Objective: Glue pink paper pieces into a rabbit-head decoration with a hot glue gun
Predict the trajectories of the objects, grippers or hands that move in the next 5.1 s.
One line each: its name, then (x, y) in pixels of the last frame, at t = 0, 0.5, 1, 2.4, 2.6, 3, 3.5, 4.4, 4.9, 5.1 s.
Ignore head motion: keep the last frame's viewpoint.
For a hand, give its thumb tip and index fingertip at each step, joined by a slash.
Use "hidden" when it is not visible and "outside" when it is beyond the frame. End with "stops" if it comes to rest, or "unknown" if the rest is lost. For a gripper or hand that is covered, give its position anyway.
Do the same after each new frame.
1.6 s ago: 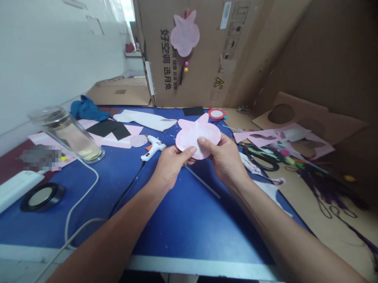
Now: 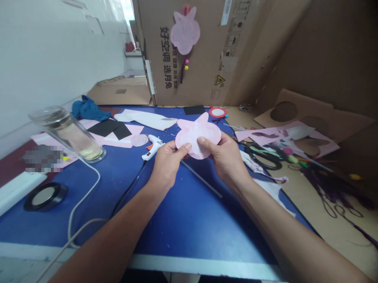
pink paper rabbit-head cutout: (198, 137) (198, 136) (186, 131) (186, 132) (187, 131) (189, 133) (188, 139) (189, 142) (186, 140) (185, 139)
left hand: (195, 142)/(194, 140) (201, 146)/(196, 145) (192, 140)/(187, 139) (190, 138)/(185, 137) (191, 138)/(186, 139) (192, 139)/(188, 139) (195, 140)/(188, 135) (196, 143)/(189, 138) (194, 141)/(187, 134) (193, 140)/(187, 135)
right hand: (196, 137)/(201, 130) (198, 137)/(201, 129) (191, 144)/(197, 136) (194, 140)/(201, 133) (194, 140)/(201, 134) (196, 138)/(200, 131) (194, 140)/(199, 132) (194, 143)/(198, 132) (199, 134)/(198, 134) (194, 140)/(197, 134)

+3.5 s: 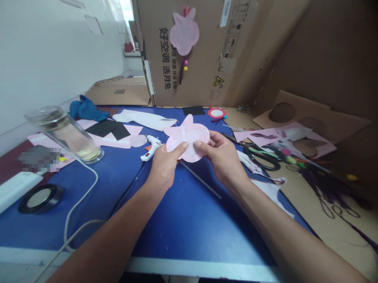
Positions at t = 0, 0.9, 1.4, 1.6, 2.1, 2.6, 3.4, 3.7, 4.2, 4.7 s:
pink paper rabbit-head cutout: (187, 140) (188, 143) (185, 141) (184, 139) (185, 139) (188, 142) (193, 155) stops
left hand: (194, 141)/(187, 136) (195, 144)/(188, 139) (193, 142)/(186, 135) (193, 141)/(186, 136) (186, 140)/(183, 141) (176, 134)/(183, 149) (196, 146)/(190, 146) (197, 147)/(190, 149) stops
right hand: (193, 141)/(198, 132) (193, 144)/(197, 133) (198, 134)/(197, 134) (193, 141)/(196, 135) (202, 133)/(199, 136) (198, 143)/(198, 142) (193, 148)/(198, 147) (193, 146)/(196, 148) (193, 144)/(197, 147) (194, 143)/(196, 147)

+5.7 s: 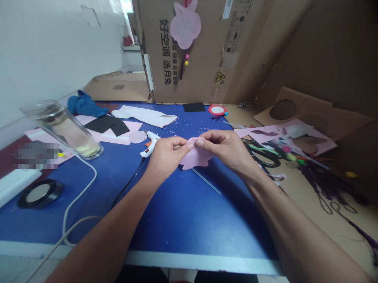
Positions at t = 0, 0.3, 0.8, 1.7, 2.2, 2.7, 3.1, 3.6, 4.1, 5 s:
pink paper rabbit-head cutout: (196, 153) (192, 149) (193, 134) (194, 125) (194, 126) (193, 127) (191, 129) (192, 130) (193, 130) (189, 132)
left hand: (197, 144)/(193, 148) (192, 139)/(189, 141) (187, 134)/(189, 140) (193, 137)/(189, 138) (185, 130)/(184, 137) (187, 133)/(185, 138) (187, 133)/(185, 137) (186, 130)/(185, 139) (185, 130)/(182, 138) (189, 134)/(185, 134)
right hand: (193, 141)/(197, 146) (195, 144)/(195, 142) (204, 138)/(194, 141) (197, 136)/(198, 140) (197, 135)/(198, 139) (196, 137)/(197, 140) (195, 137)/(196, 141) (195, 137)/(197, 142) (196, 137)/(197, 142) (193, 139)/(195, 145)

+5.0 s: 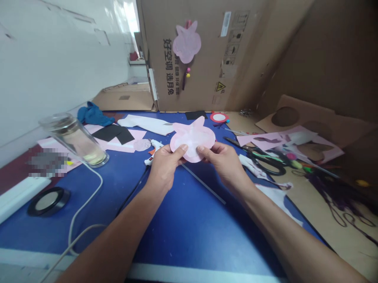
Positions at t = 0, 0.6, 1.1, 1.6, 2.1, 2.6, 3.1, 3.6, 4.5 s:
left hand: (193, 143)/(188, 142) (192, 142)/(188, 141) (195, 144)/(190, 143) (198, 146)/(193, 144) (192, 143)/(187, 141) (191, 142)/(187, 141) (193, 143)/(190, 144) (196, 144)/(194, 148) (197, 147)/(192, 148)
right hand: (197, 147)/(199, 153) (201, 142)/(205, 151) (204, 140)/(205, 144) (206, 139)/(207, 144) (199, 144)/(202, 148) (203, 139)/(204, 150) (204, 140)/(207, 149) (201, 142)/(205, 152) (198, 144)/(205, 155)

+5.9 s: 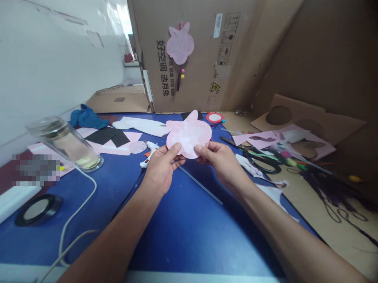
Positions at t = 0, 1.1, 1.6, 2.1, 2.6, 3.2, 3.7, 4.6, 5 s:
pink paper rabbit-head cutout: (189, 135) (186, 138) (184, 137) (184, 137) (186, 138) (188, 143) (189, 148) (184, 154) (186, 157)
right hand: (193, 146)/(202, 156) (190, 148)/(198, 158) (191, 146)/(197, 155) (192, 146)/(197, 154) (193, 145)/(199, 154) (191, 147)/(191, 150) (189, 154)/(190, 149) (187, 156)/(186, 153) (187, 158)/(185, 154)

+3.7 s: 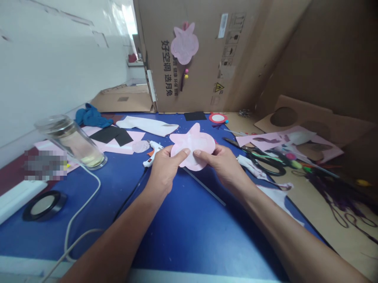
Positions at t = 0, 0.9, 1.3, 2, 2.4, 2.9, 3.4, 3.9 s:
pink paper rabbit-head cutout: (193, 148) (188, 154) (190, 157) (194, 163) (196, 164) (197, 170) stops
left hand: (193, 148)/(190, 145) (191, 146)/(186, 144) (191, 149)/(184, 146) (197, 159)/(191, 157) (199, 159)/(189, 158) (196, 155)/(187, 160) (192, 156)/(188, 160) (191, 156)/(188, 160)
right hand: (193, 154)/(194, 149) (191, 155)/(189, 153) (191, 158)/(189, 154) (193, 157)/(191, 156) (193, 156)/(192, 156) (190, 161)/(191, 161) (192, 156)/(195, 160) (193, 154)/(200, 158)

